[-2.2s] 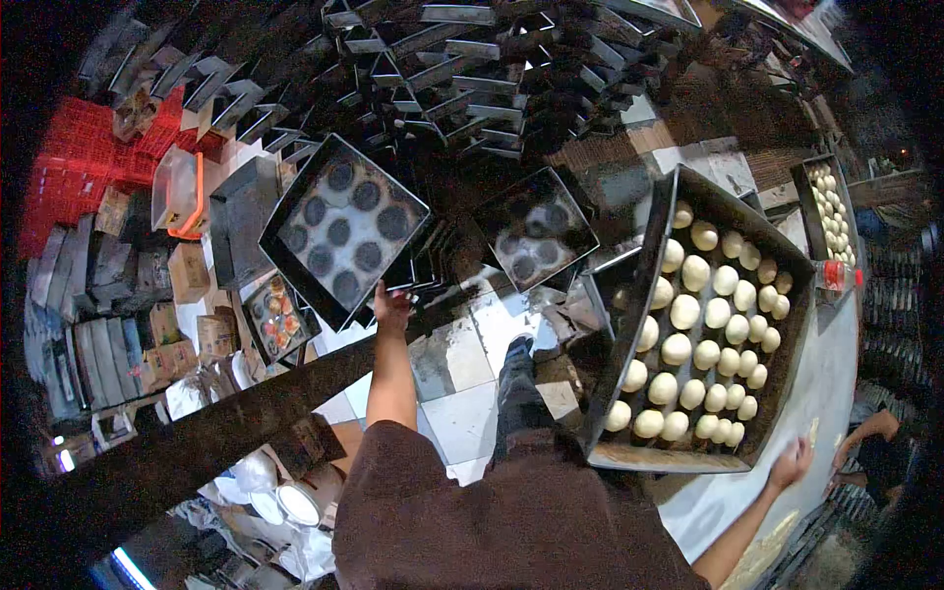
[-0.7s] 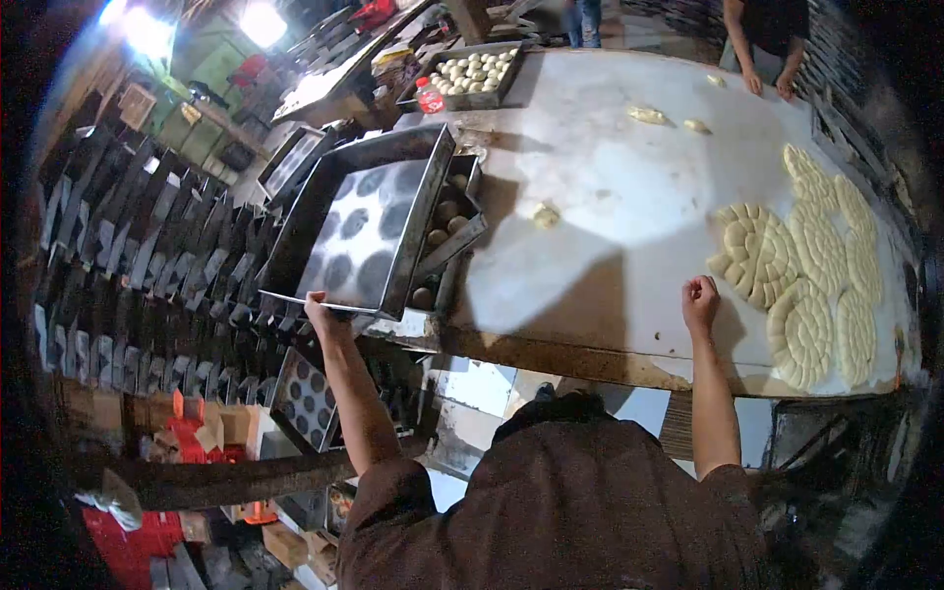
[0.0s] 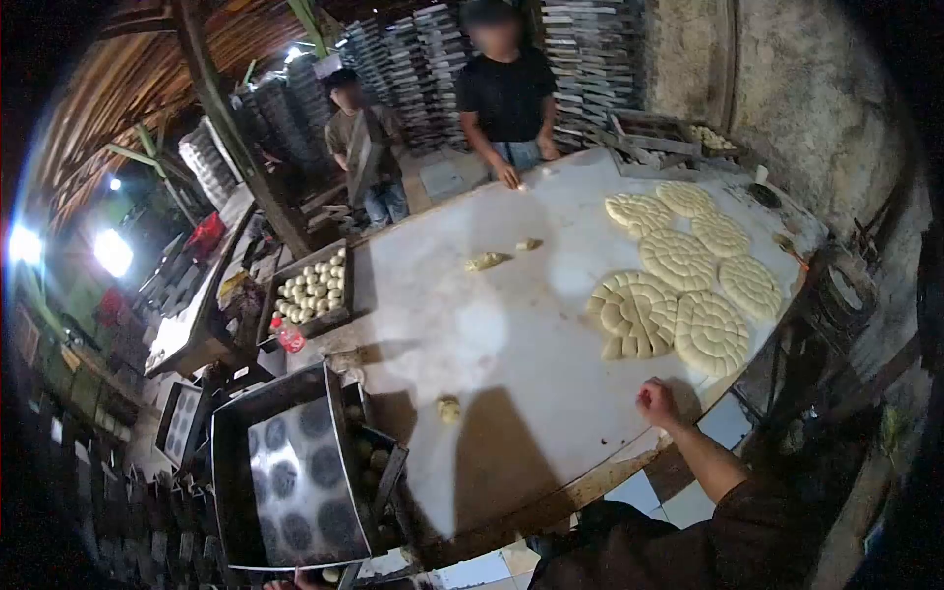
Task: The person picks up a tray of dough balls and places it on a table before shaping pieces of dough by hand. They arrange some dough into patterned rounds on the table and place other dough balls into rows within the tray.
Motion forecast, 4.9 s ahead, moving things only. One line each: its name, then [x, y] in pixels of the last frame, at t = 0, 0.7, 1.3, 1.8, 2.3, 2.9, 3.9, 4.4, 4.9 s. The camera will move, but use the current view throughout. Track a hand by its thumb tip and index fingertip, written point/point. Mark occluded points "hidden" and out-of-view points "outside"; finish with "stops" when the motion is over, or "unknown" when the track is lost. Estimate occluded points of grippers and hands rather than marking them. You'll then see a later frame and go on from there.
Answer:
small dough ball: hidden hidden [568, 414] [503, 481] hidden hidden [488, 510] [345, 529] [343, 534]
small dough ball: hidden hidden hidden [544, 433] hidden hidden [606, 391] [339, 504] hidden
left hand: [285, 569]/[263, 578] [625, 349]/[613, 344] [581, 404]/[568, 406] [506, 478]/[497, 472] [483, 507]/[473, 497] [479, 476]/[474, 474] [473, 525]/[469, 503] [347, 537]/[292, 500] [418, 435]/[396, 427]
right hand: [639, 393]/[645, 393] [667, 379]/[669, 373] [664, 365]/[668, 367] [545, 436]/[551, 415] [614, 412]/[621, 409] [601, 378]/[600, 374] [586, 385]/[590, 394] [332, 518]/[322, 502] [621, 398]/[626, 397]

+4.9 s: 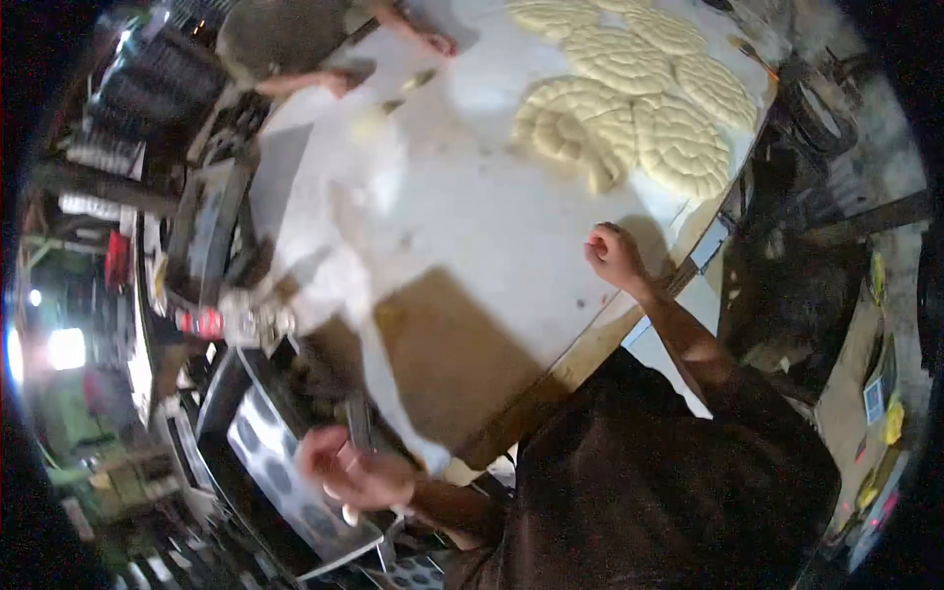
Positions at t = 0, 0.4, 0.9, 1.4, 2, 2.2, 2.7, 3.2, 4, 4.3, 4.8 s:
small dough ball: hidden hidden hidden [469, 318] hidden hidden hidden hidden [340, 524] stops
small dough ball: hidden hidden hidden [491, 319] hidden hidden hidden [530, 241] [324, 499] stops
left hand: [341, 436]/[315, 436] [518, 125]/[506, 119] [481, 159]/[449, 159] [450, 336]/[462, 325] [454, 329]/[418, 328] [485, 339]/[489, 335] [463, 330]/[455, 328] [476, 379]/[459, 370] [331, 530]/[297, 525] [408, 374]/[381, 369] [601, 163]/[599, 171]
right hand: [590, 247]/[597, 246] [641, 198]/[645, 196] [635, 198]/[644, 200] [481, 324]/[500, 314] [545, 235]/[552, 225] [554, 299]/[551, 289] [546, 250]/[545, 243] [522, 254]/[516, 249] [324, 508]/[306, 504] [560, 290]/[561, 286] [612, 172]/[614, 173]

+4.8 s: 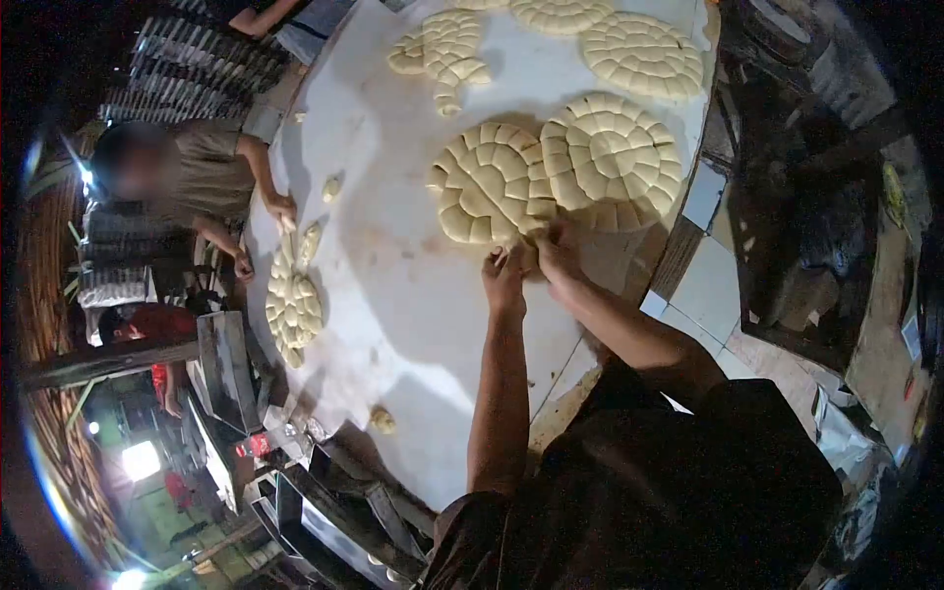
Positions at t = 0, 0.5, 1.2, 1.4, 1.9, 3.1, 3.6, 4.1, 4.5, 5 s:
small dough ball: [512, 245] [496, 401] hidden hidden hidden [385, 581] stops
small dough ball: [538, 232] [514, 375] hidden hidden hidden [366, 579] [372, 565] stops
small dough ball: hidden hidden hidden hidden hidden hidden hidden [470, 225] [473, 256] [461, 446]
left hand: [509, 242]/[514, 245] [484, 404]/[492, 396] [442, 464]/[427, 461] [462, 395]/[451, 393] [422, 409]/[419, 401] [385, 585]/[378, 582] [360, 561]/[353, 565] [483, 204]/[475, 225] [486, 252]/[456, 261] [463, 446]/[459, 433]
right hand: [533, 234]/[539, 230] [502, 387]/[508, 373] [526, 336]/[524, 322] [476, 354]/[481, 341] [471, 340]/[470, 334] outside [473, 401]/[473, 397] [552, 284]/[555, 281] [554, 281]/[557, 278] [467, 433]/[477, 410]

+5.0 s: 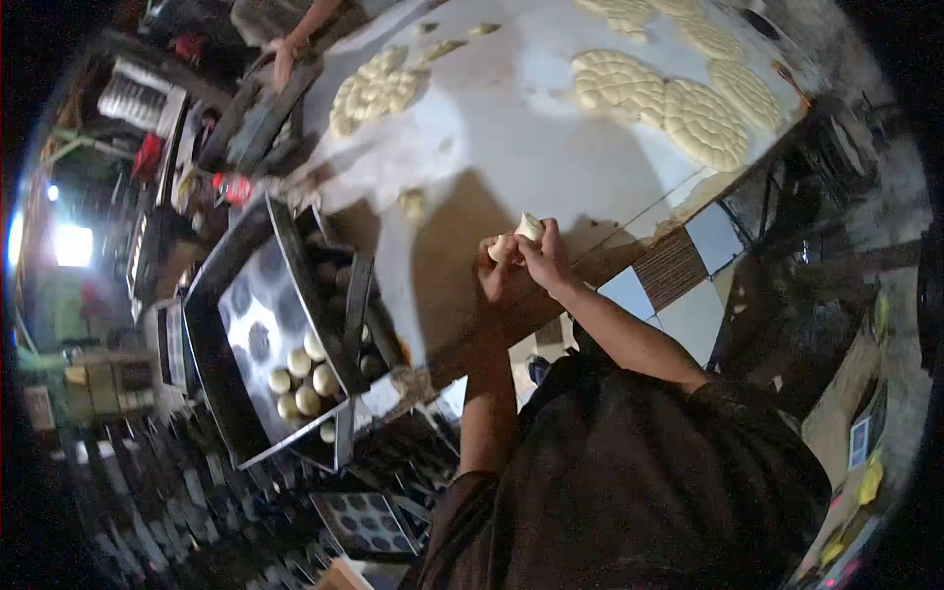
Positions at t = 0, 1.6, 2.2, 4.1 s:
small dough ball: [500, 249] hidden hidden [275, 427]
small dough ball: [529, 227] hidden hidden [267, 395]
left hand: [507, 246]/[504, 237] [427, 233]/[422, 229] [285, 412]/[255, 399] [498, 204]/[506, 206]
right hand: [515, 239]/[531, 226] [569, 115]/[569, 112] [436, 189]/[441, 196] [515, 214]/[518, 206]

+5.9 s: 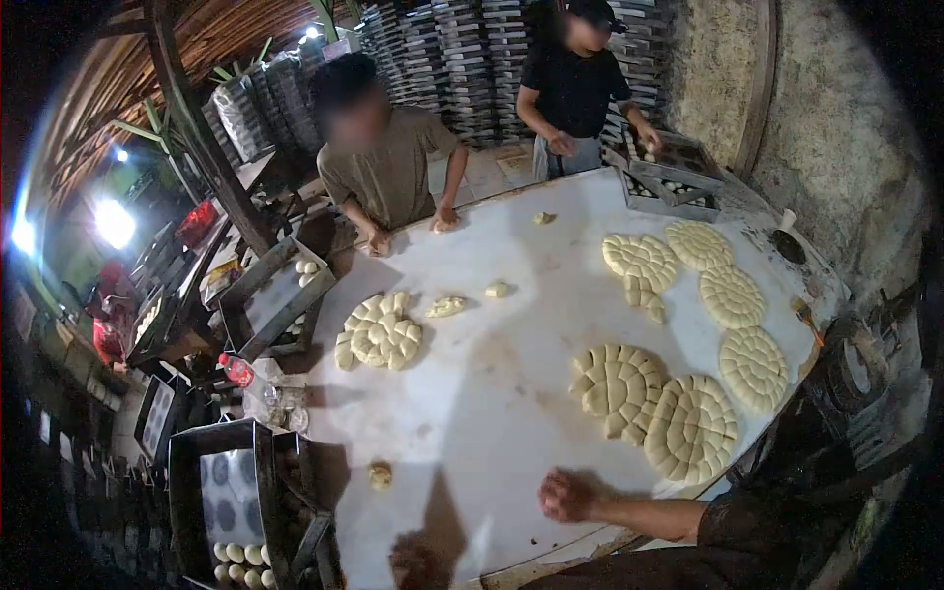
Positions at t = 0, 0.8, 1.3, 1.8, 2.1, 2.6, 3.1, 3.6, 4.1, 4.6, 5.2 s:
deep metal baking tray: [229, 506] [229, 506] [229, 506] [229, 506] [229, 506] [229, 506] [229, 506] [229, 506] [240, 529] [232, 508] [232, 508]
rough lump of scrap dough: [381, 475] [381, 475] [381, 475] [381, 475] [380, 478] [459, 462] stops
small dough ball: hidden hidden hidden hidden [371, 543] hidden hidden hidden hidden [201, 565] [201, 565]
small dough ball: hidden hidden hidden hidden hidden hidden hidden [552, 477] [214, 546] [212, 567] [212, 567]
left hand: [427, 545]/[416, 532] [391, 508]/[388, 499] [351, 558]/[332, 530] [369, 564]/[377, 559] [376, 545]/[381, 550] [406, 548]/[395, 538] [423, 527]/[418, 520] [413, 542]/[414, 528] [195, 562]/[190, 552] outside [585, 350]/[576, 338]
right hand: [540, 503]/[537, 498] [488, 463]/[491, 461] [387, 536]/[396, 543] [392, 540]/[397, 538] [372, 477]/[375, 468] [522, 504]/[524, 498] [545, 484]/[546, 480] [534, 484]/[536, 481] [198, 557]/[180, 543] [262, 504]/[266, 502] [622, 458]/[627, 461]

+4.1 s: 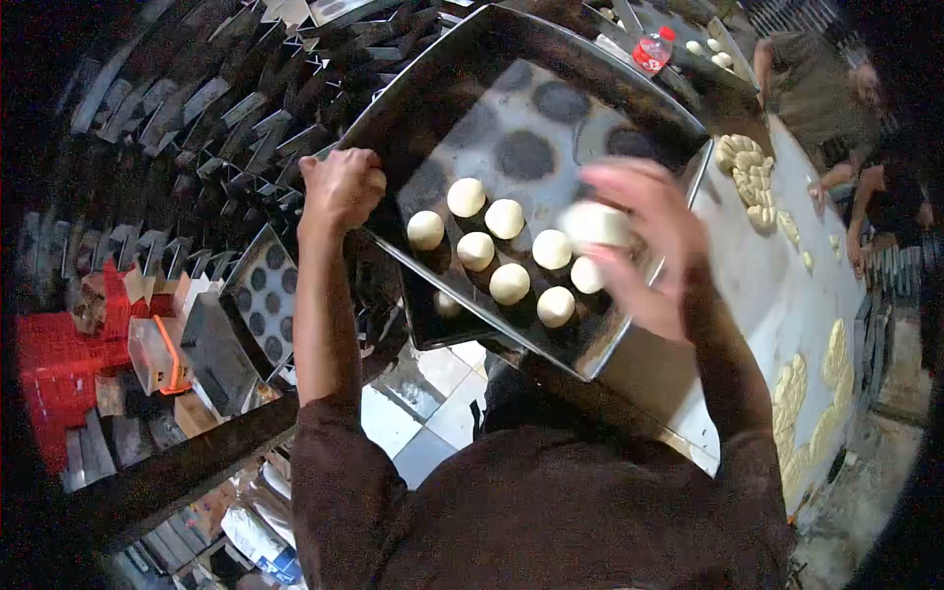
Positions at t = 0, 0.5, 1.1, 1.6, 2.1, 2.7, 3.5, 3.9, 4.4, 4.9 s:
deep metal baking tray: [509, 184] [578, 168] stops
small dough ball: [594, 226] [405, 204] stops
small dough ball: hidden hidden hidden hidden hidden [778, 370] [671, 327] hidden hidden hidden
small dough ball: hidden hidden hidden hidden hidden hidden [732, 393] [734, 433] [756, 413] hidden
left hand: [371, 179]/[374, 157] [692, 445]/[720, 412] [800, 359]/[801, 345] [778, 354]/[775, 340] [697, 381]/[703, 369] [778, 378]/[776, 362] [673, 339]/[676, 330] [683, 364]/[681, 355] [691, 351]/[699, 340] [654, 319]/[656, 304]
right hand: [607, 244]/[601, 187] [731, 259]/[737, 262] [760, 437]/[761, 443] [759, 433]/[756, 437] [714, 428]/[713, 425] [748, 420]/[752, 420] [739, 396]/[740, 398] [744, 427]/[748, 427] [756, 406]/[759, 406] [769, 387]/[770, 388]

